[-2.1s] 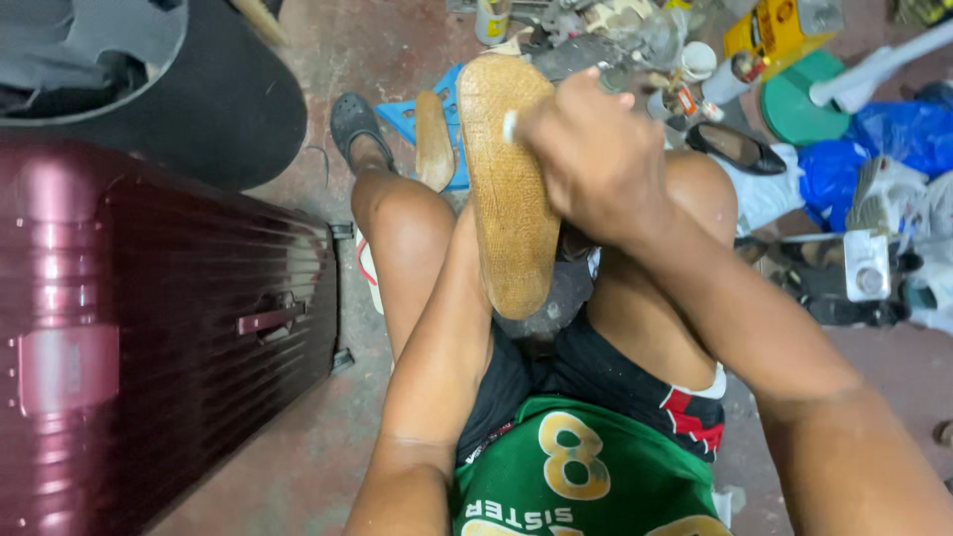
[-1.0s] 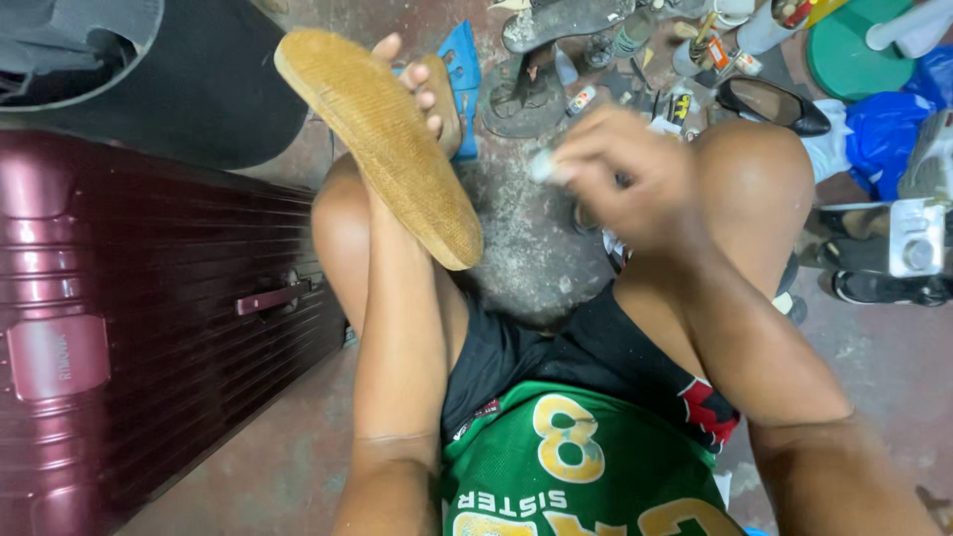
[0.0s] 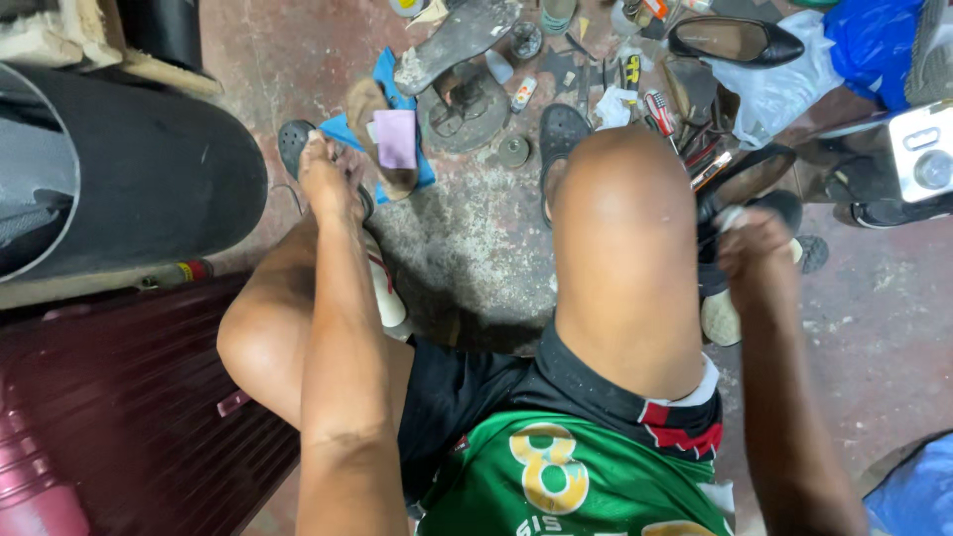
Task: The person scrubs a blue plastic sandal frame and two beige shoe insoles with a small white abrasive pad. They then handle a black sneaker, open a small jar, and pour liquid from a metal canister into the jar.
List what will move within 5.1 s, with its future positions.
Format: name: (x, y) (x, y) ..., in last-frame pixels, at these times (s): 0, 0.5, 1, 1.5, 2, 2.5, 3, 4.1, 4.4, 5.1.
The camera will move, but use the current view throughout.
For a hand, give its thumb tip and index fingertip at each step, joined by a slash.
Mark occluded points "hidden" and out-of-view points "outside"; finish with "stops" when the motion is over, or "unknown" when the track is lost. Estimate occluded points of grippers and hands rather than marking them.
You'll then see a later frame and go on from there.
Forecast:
small white pad: (730, 219) (710, 239) hidden hidden hidden hidden hidden hidden hidden hidden
black striped sneaker: (767, 216) (767, 216) (767, 216) (767, 216) (767, 216) (767, 216) (762, 235) (591, 156) (422, 186) (427, 190)
left hand: (303, 124)/(318, 127) (305, 192)/(292, 173) (249, 240)/(276, 225) (324, 320)/(353, 298) (359, 340)/(384, 316) (244, 374)/(289, 365) (394, 299)/(380, 299) (580, 350)/(501, 193) (411, 253)/(418, 220) (407, 235)/(410, 219)
right hand: (743, 218)/(743, 217) (708, 241)/(716, 233) (771, 213)/(764, 212) (625, 290)/(622, 286) (636, 343)/(637, 339) (695, 269)/(683, 278) (727, 239)/(755, 261) (652, 293)/(667, 198) (799, 196)/(764, 161) (633, 245)/(651, 252)

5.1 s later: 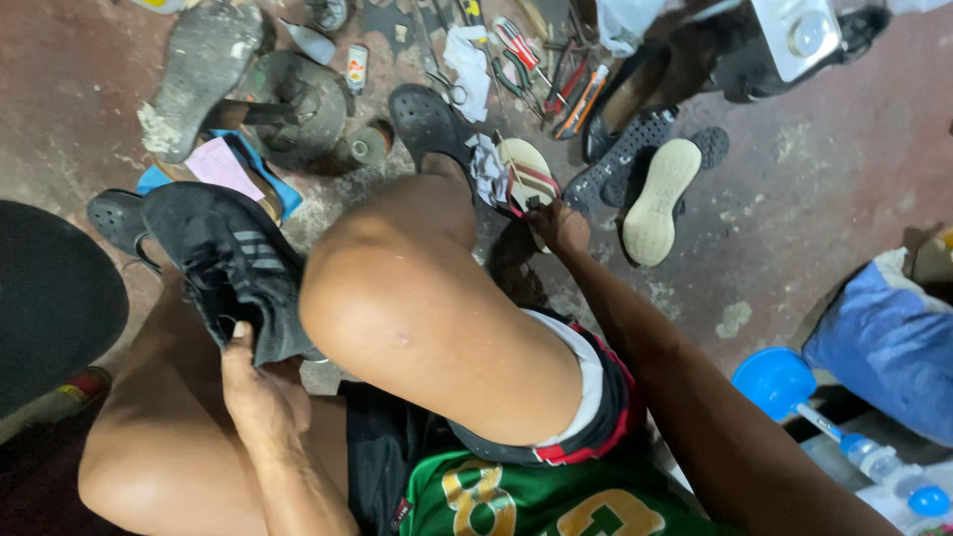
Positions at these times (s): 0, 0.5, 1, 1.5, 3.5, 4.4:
black striped sneaker: (238, 271) (226, 254) (253, 252) (245, 247) (291, 276) (286, 273)
left hand: (240, 328)/(245, 298) (234, 321)/(229, 288) (266, 313)/(257, 287) (270, 310)/(252, 284) (306, 343)/(275, 312) (292, 338)/(266, 309)
right hand: (520, 206)/(542, 204) (537, 211)/(555, 210) (494, 121)/(492, 110) (337, 112)/(338, 98) outside (380, 27)/outside

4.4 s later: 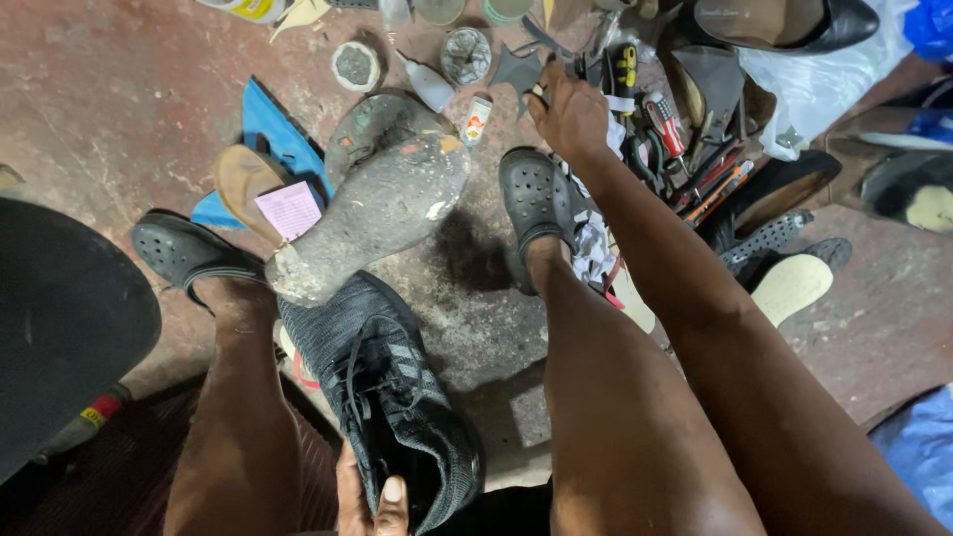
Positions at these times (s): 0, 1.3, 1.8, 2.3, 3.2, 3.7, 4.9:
black striped sneaker: (384, 395) (390, 396) (393, 395) (396, 398) (333, 437) outside outside
small glass glue jar: (356, 67) (356, 67) (356, 67) (356, 67) (377, 86) (660, 237) outside
jar lid with blue inside: (353, 64) (353, 64) (353, 64) (353, 64) (373, 80) (702, 247) outside
left hand: (389, 480)/(352, 424) (400, 476)/(362, 417) (404, 477)/(367, 420) (405, 489)/(372, 422) (357, 528)/(339, 448) outside/(340, 522) outside

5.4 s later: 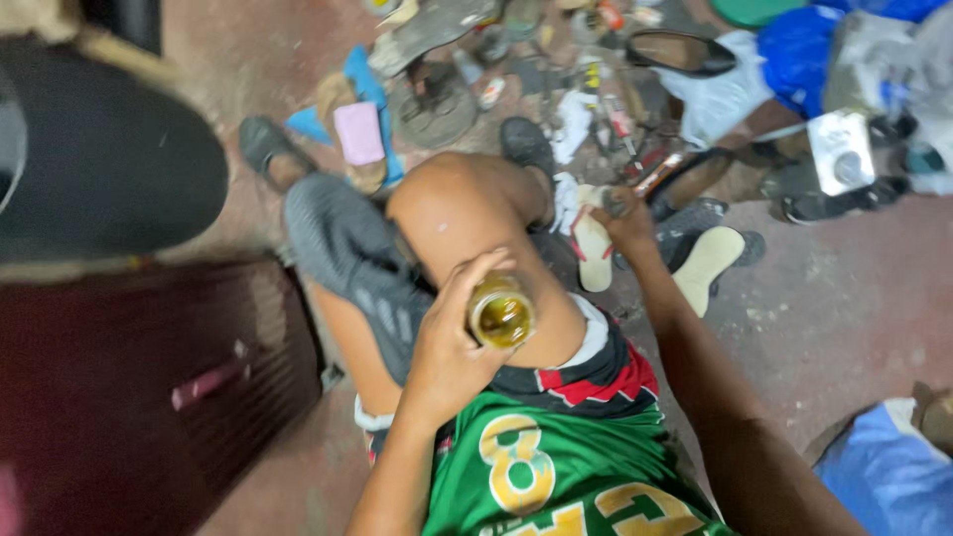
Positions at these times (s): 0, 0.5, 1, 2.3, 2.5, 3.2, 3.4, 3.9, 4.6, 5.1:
black striped sneaker: (354, 268) (354, 268) (357, 275) (233, 273) (384, 220) (434, 230) (430, 217) (422, 236) (419, 248) (447, 240)
small glass glue jar: (499, 311) (516, 292) (551, 246) (686, 147) (665, 140) (510, 118) (490, 132) (492, 143) stops
jar lid with blue inside: (614, 204) hidden hidden hidden hidden hidden (561, 218) stops
left hand: (518, 333)/(500, 252) (537, 309)/(479, 219) (490, 364)/(455, 331) (171, 337)/(107, 311) (389, 220)/(368, 195) (452, 232)/(443, 199) (451, 228)/(440, 192) (441, 241)/(427, 206) (433, 250)/(423, 219) (449, 264)/(438, 237)
right hand: (582, 205)/(605, 187) (556, 367)/(553, 256) (551, 283)/(566, 226) (685, 164)/(704, 143) (666, 158)/(686, 129) (509, 135)/(515, 105) (495, 149)/(491, 118) (516, 146)/(525, 120) (529, 117)/(524, 112) (566, 179)/(573, 190)

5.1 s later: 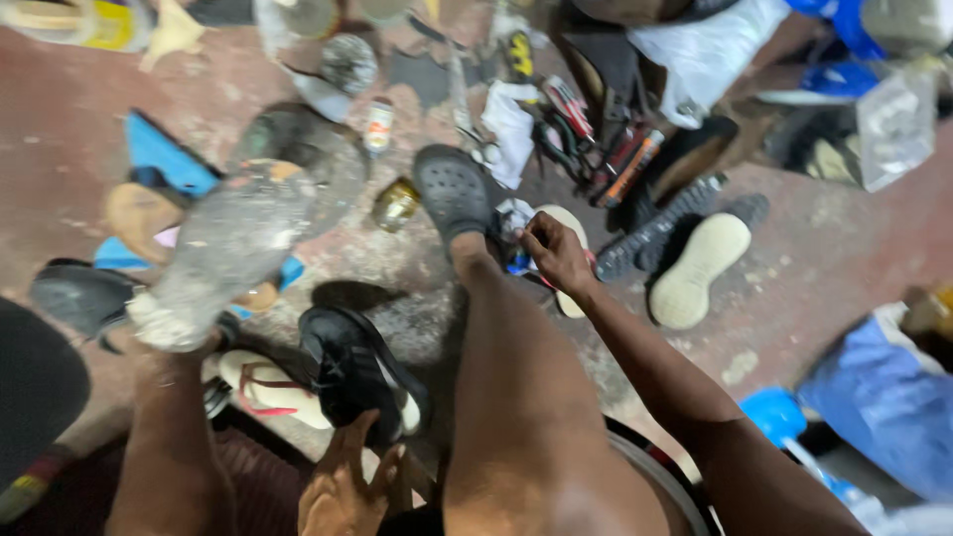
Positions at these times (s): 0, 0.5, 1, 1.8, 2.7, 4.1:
black striped sneaker: (698, 270) (698, 270) (695, 272) (657, 264) outside outside
left hand: (403, 446)/(375, 405) (357, 440)/(375, 452) (388, 441)/(370, 424) (427, 460)/(401, 424) outside outside
right hand: (513, 228)/(526, 236) (614, 270)/(615, 280) (707, 272)/(703, 273) (663, 258)/(684, 247) outside outside

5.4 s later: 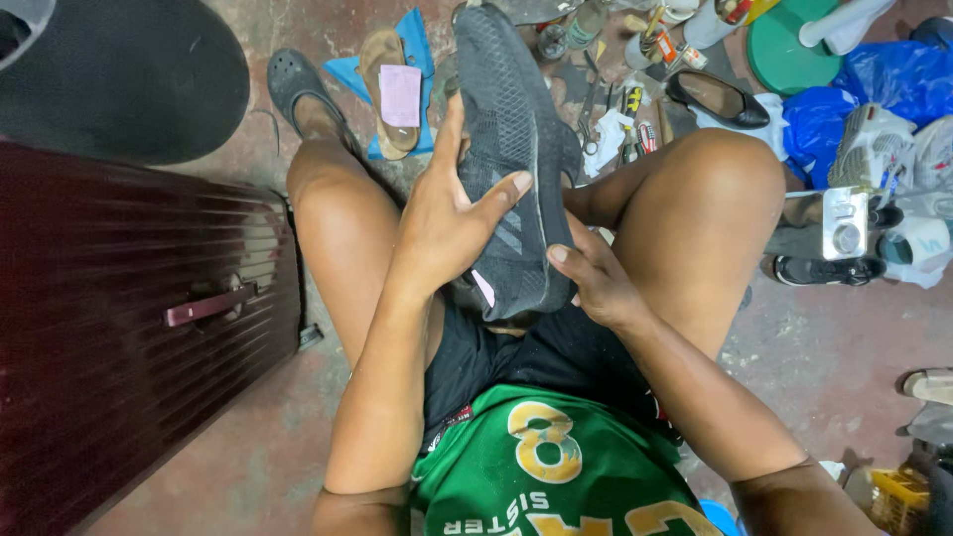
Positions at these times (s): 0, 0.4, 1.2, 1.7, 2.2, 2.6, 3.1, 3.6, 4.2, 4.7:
black striped sneaker: (511, 164) (361, 119) outside (501, 159) (501, 182) (582, 139) (582, 139) (582, 139) hidden hidden
small glass glue jar: (522, 142) (522, 142) (522, 142) (522, 142) (510, 151) (534, 155) (567, 121) (499, 102) (443, 184) (482, 235)
rectangular metal canister: (828, 226) (828, 226) (828, 226) (828, 226) (828, 226) (828, 226) (828, 226) (815, 222) (843, 258) (832, 324)
left hand: (523, 184)/(450, 94) (384, 117)/(288, 48) (406, 140)/(320, 49) (457, 234)/(402, 162) (489, 220)/(437, 187) (533, 179)/(532, 123) (574, 140)/(560, 113) (503, 138)/(484, 88) (448, 220)/(443, 157) (495, 288)/(494, 173)
right hand: (550, 252)/(531, 200) (562, 215)/(548, 191) (648, 142)/(641, 128) (604, 210)/(627, 190) (523, 166)/(513, 135) (526, 165)/(535, 158) (784, 217)/(863, 214) (805, 240)/(886, 223) (845, 294)/outside (913, 456)/outside

